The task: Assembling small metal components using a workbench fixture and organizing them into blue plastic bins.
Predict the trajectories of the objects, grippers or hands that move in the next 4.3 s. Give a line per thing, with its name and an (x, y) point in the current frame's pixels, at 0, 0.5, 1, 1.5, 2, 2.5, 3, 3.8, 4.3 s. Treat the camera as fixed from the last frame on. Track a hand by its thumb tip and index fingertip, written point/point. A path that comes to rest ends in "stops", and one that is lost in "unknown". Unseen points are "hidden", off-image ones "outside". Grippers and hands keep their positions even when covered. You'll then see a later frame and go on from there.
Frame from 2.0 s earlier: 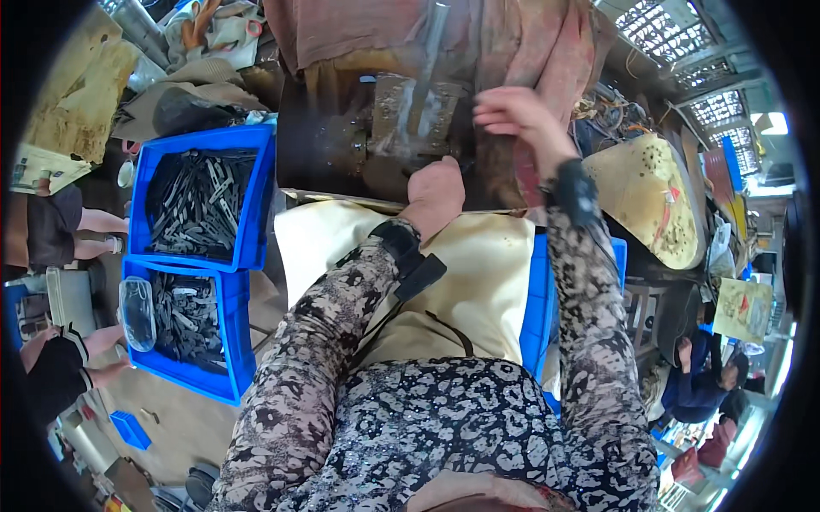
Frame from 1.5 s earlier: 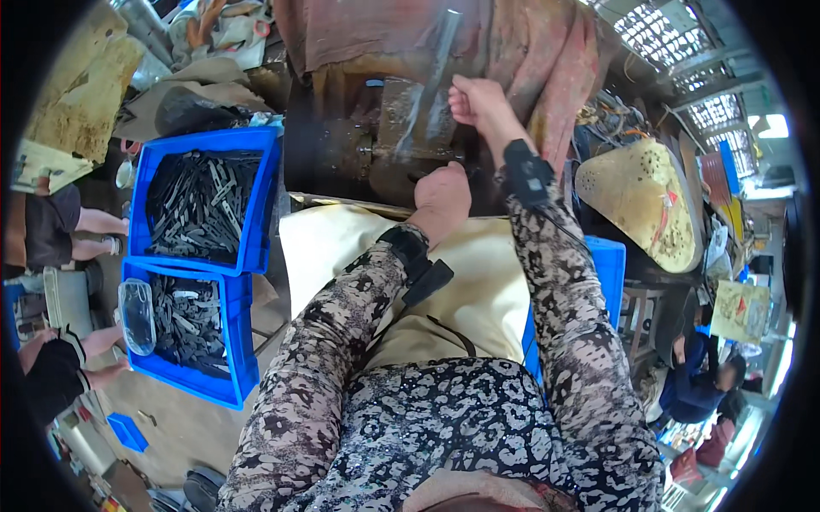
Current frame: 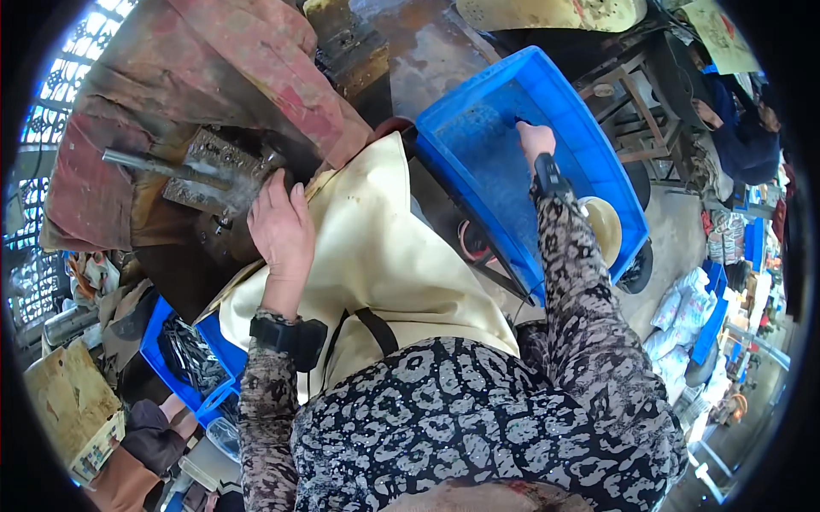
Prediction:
stack of dark metal strips: (519, 123) (520, 145) (525, 102) (492, 103) (496, 98) (506, 97) (504, 96) (502, 102) (502, 102)
left hand: (299, 183)/(285, 173) (310, 180)/(298, 177) (311, 182)/(302, 184) (305, 186)/(299, 187) (306, 188)/(299, 192) (312, 185)/(305, 189) (307, 184)/(302, 189) (315, 174)/(308, 183) (201, 303)/(195, 296)
right hand: (520, 125)/(525, 128) (528, 139)/(536, 145) (515, 107)/(519, 119) (495, 96)/(506, 105) (491, 92)/(494, 104) (486, 112)/(514, 111) (486, 110)/(504, 89) (475, 150)/(485, 153) (203, 140)/(222, 119)

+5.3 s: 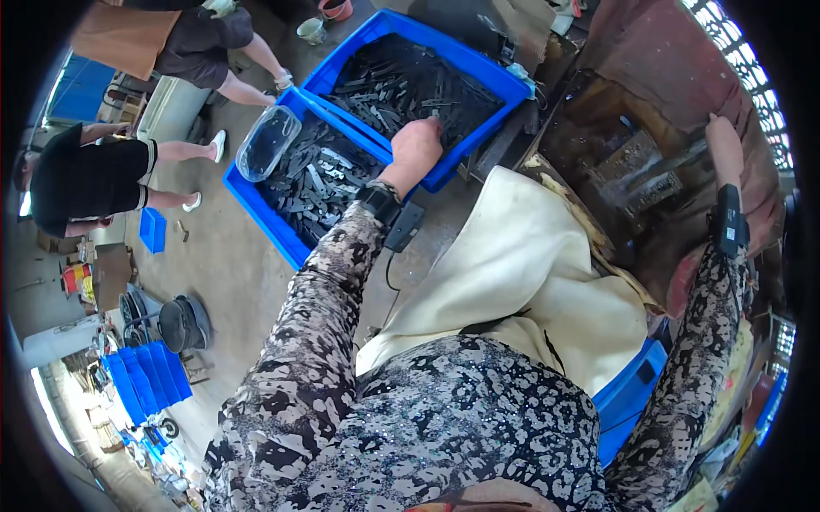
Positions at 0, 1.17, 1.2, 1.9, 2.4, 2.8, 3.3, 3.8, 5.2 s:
hinged metal fixture plate with rod handle: (644, 177) (629, 170) (632, 168) (656, 183) (627, 218) (620, 225) stops
dark flat metal strip: (434, 116) hidden hidden hidden hidden hidden hidden hidden (599, 298)
left hand: (435, 133)/(436, 132) (327, 181)/(329, 177) (320, 174)/(322, 174) (561, 122)/(582, 92) (606, 151)/(616, 137) (602, 152)/(618, 149) (586, 169)/(584, 169) (595, 174)/(591, 172) (611, 140)/(613, 142)
right hand: (712, 116)/(716, 125) (708, 125)/(707, 118) (700, 118)/(700, 115) (675, 197)/(680, 193) (601, 286)/(612, 278) (591, 285)/(605, 278) (591, 289)/(604, 281) (592, 291)/(605, 281) (587, 298)/(604, 283)

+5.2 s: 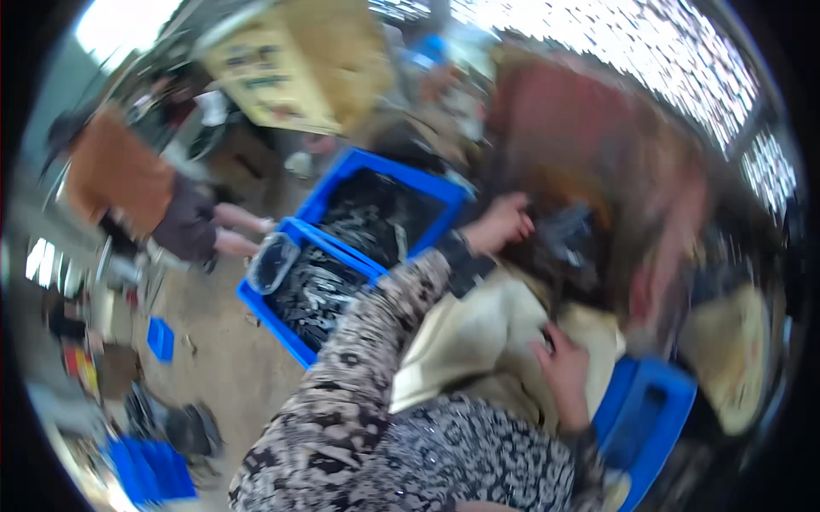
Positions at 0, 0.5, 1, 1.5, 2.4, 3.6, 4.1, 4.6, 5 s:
hinged metal fixture plate with rod handle: (561, 275) (567, 279) (567, 282) (562, 271) (581, 242) (577, 220) stops
dark flat metal strip: (547, 340) (541, 342) (553, 348) (553, 338) (614, 171) (619, 280) (616, 285) (630, 276) (630, 273)
left hand: (528, 211)/(531, 212) (538, 243)/(558, 243) (554, 256)/(565, 252) (546, 246)/(559, 244) (522, 255)/(521, 250) (452, 220)/(459, 211) (384, 245)/(379, 245) (381, 246)/(376, 244) (367, 220)/(370, 220)
right hand: (535, 344)/(548, 328) (538, 343)/(545, 337) (546, 346)/(551, 335) (550, 334)/(553, 328) (606, 170)/(614, 167) (612, 275)/(618, 274) (610, 280)/(616, 278) (616, 276)/(616, 275) (618, 278)/(614, 277)

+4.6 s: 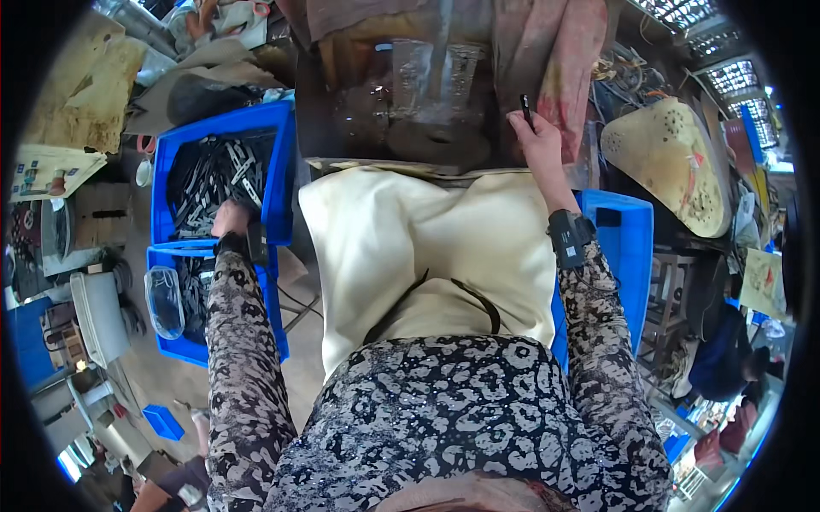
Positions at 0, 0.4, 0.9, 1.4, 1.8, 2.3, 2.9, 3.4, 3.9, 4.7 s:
dark flat metal strip: (527, 111) (525, 108) hidden hidden hidden (505, 116) outside stops
dark flat metal strip: hidden (205, 206) (227, 195) hidden hidden hidden hidden hidden hidden hidden
left hand: (238, 212)/(233, 212) (205, 201)/(209, 198) (232, 208)/(229, 194) (351, 131)/(340, 78) (385, 120)/(389, 104) (364, 127)/(371, 126) (369, 130)/(375, 126) stops
right hand: (508, 116)/(508, 115) (511, 118)/(506, 119) (510, 109)/(517, 105) (501, 104)/(508, 100) (509, 108)/(515, 104) (499, 114)/(507, 117) outside outside stops

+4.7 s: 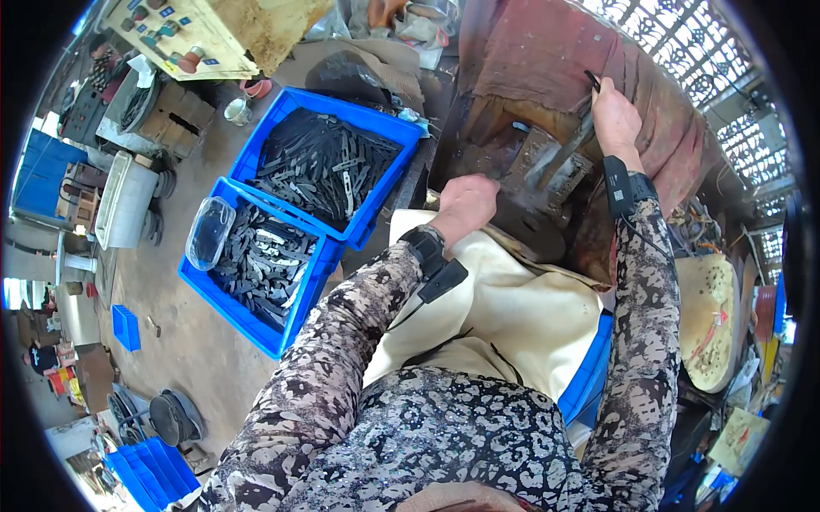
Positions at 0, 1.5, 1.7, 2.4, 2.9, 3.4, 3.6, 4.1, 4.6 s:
hinged metal fixture plate with rod handle: (555, 166) (541, 230) (542, 230) (544, 232) (544, 232) (546, 230) (547, 229) (546, 228) (551, 173)
dark flat metal strip: (593, 81) (522, 302) (531, 300) (587, 245) (573, 279) (526, 313) (526, 312) (542, 305) (626, 103)
dark flat metal strip: hidden hidden hidden hidden (587, 254) (528, 317) (529, 317) (544, 310) (627, 96)
left hand: (487, 197)/(491, 195) (501, 186)/(500, 187) (500, 188)/(500, 188) (534, 214)/(533, 214) (499, 173)/(510, 156) (508, 183)/(529, 183) (505, 184)/(528, 187) (498, 187)/(516, 185) (266, 238)/(272, 228)
right hand: (594, 86)/(605, 92) (518, 301)/(528, 290) (515, 303)/(524, 291) (594, 224)/(584, 223) (576, 264)/(566, 258) (506, 321)/(522, 297) (508, 318)/(524, 297) (530, 295)/(542, 284) (609, 101)/(616, 98)

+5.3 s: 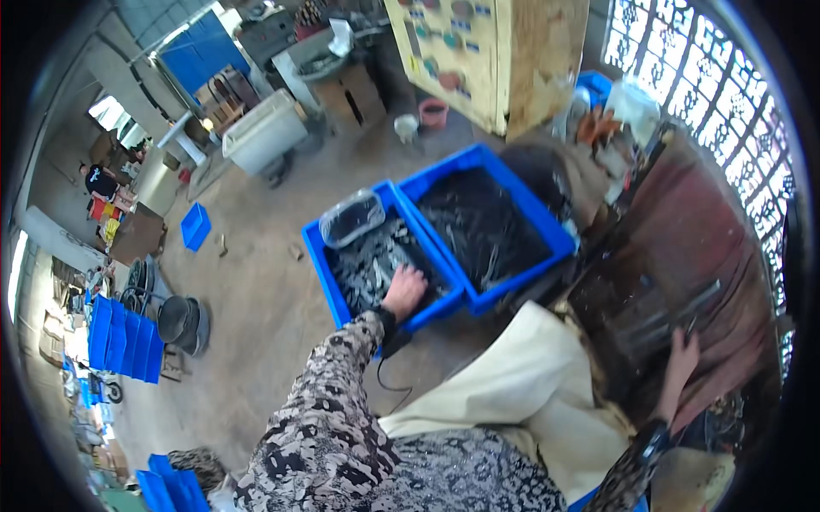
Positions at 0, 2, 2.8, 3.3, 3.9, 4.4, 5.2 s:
dark flat metal strip: (688, 333) (645, 382) stops
dark flat metal strip: (402, 260) hidden (616, 477) (624, 496) outside (605, 315) (566, 338)
left hand: (420, 288)/(421, 287) outside (604, 450)/(631, 432) (606, 508)/(635, 484) (604, 505)/(634, 482) (595, 332)/(598, 341) (551, 324)/(571, 313)
right hand: (682, 334)/(690, 333) (644, 379)/(646, 380) (641, 382)/(643, 385) stops

